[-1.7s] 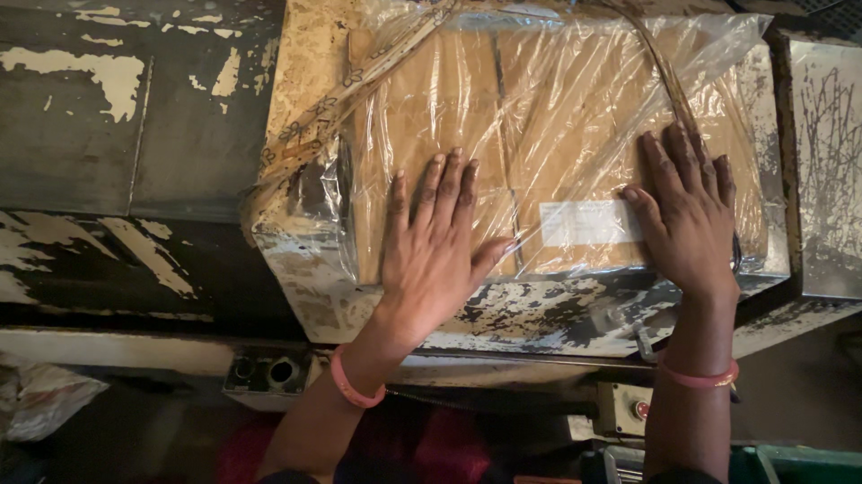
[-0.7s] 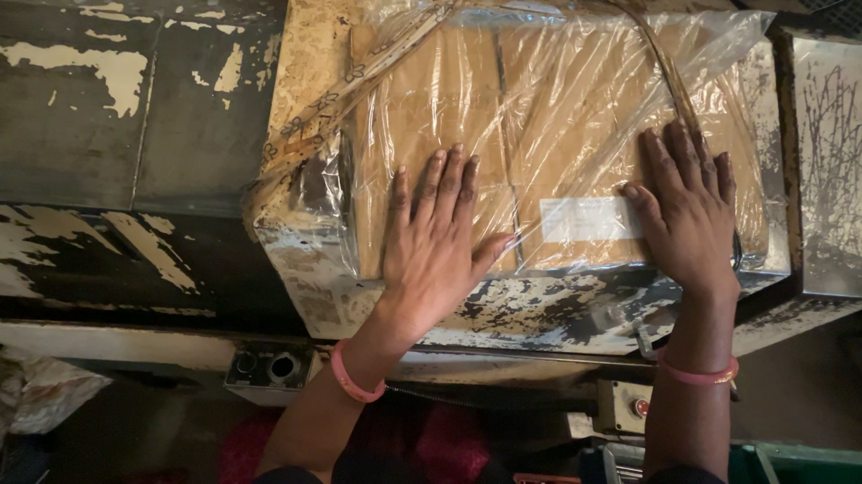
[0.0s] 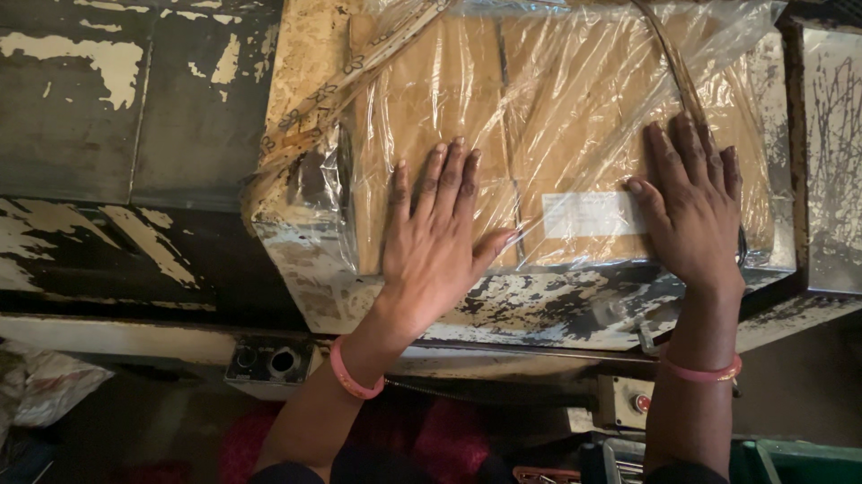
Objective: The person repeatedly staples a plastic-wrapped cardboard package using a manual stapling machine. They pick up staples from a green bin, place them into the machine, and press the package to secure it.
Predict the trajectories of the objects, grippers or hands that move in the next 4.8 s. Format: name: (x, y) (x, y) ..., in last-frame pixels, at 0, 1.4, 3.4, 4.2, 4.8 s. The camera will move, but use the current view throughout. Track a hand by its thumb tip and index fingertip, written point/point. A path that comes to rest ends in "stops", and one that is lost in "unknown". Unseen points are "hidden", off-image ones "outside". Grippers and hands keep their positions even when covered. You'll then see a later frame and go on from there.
sliding machine door with peeling paint and wrapped cardboard top: (528, 296) (528, 296) (528, 296) (530, 308) (453, 292)
left hand: (515, 231)/(465, 152) (512, 228)/(465, 150) (625, 359)/(636, 326) (730, 336)/(728, 326) (665, 315)/(635, 336)
right hand: (635, 179)/(656, 122) (635, 177)/(655, 119) (671, 400)/(675, 397) (651, 465)/(655, 454) (678, 412)/(666, 402)

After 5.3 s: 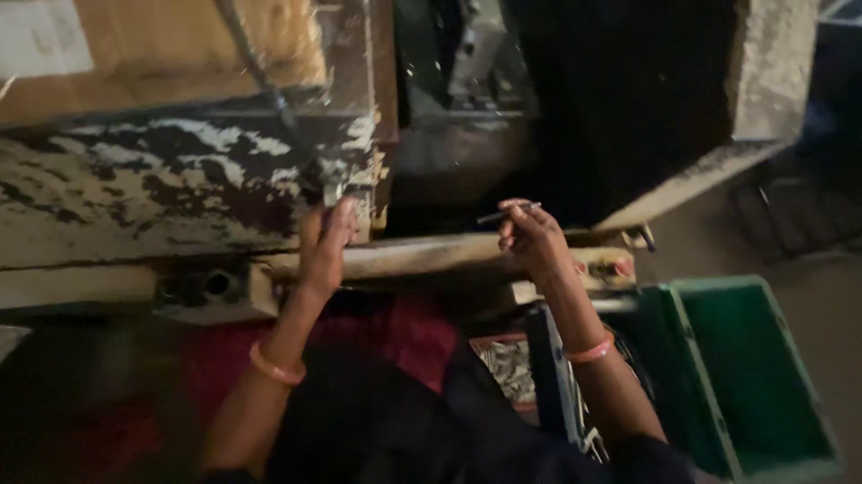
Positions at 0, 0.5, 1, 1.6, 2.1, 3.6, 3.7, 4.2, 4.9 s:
sliding machine door with peeling paint and wrapped cardboard top: (94, 188) outside outside outside outside (0, 135) (0, 135) (0, 135) (341, 168)
thin steel rod: (506, 214) (408, 19) outside outside hidden hidden hidden hidden hidden
left hand: (347, 203)/(347, 227) (314, 221)/(322, 238) (315, 242)/(321, 239) (306, 247)/(312, 247) (310, 250)/(316, 252) (181, 321)/(181, 334) (189, 321)/(176, 331) (280, 265)/(264, 251) (326, 247)/(286, 211)
right hand: (515, 206)/(504, 203) (413, 13)/(411, 10) outside outside outside outside outside outside/(391, 6) (644, 240)/(642, 239)

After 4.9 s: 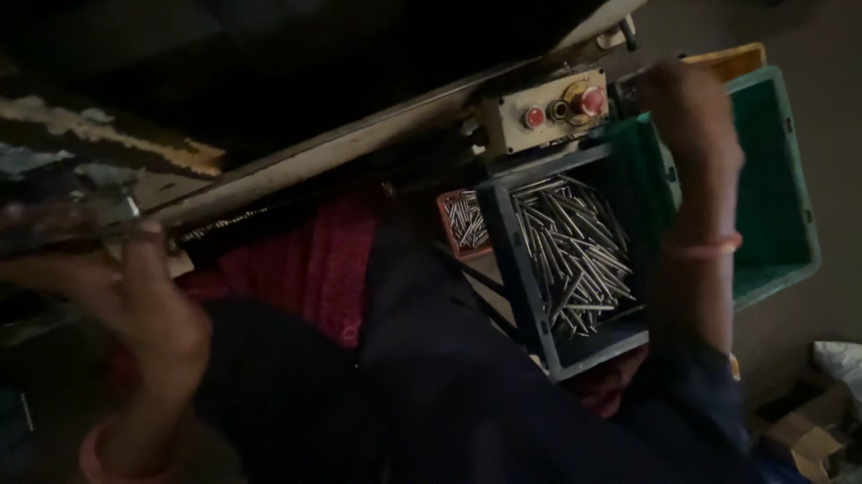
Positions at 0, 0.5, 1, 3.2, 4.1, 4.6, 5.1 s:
sliding machine door with peeling paint and wrapped cardboard top: (40, 168) (180, 83) (256, 50) (186, 93) stops
left hand: (159, 244)/(25, 241) (387, 159)/(306, 106) (536, 99)/outside unknown
right hand: (640, 89)/(636, 86) (552, 193)/(560, 178) (566, 190)/(565, 182) outside outside outside outside

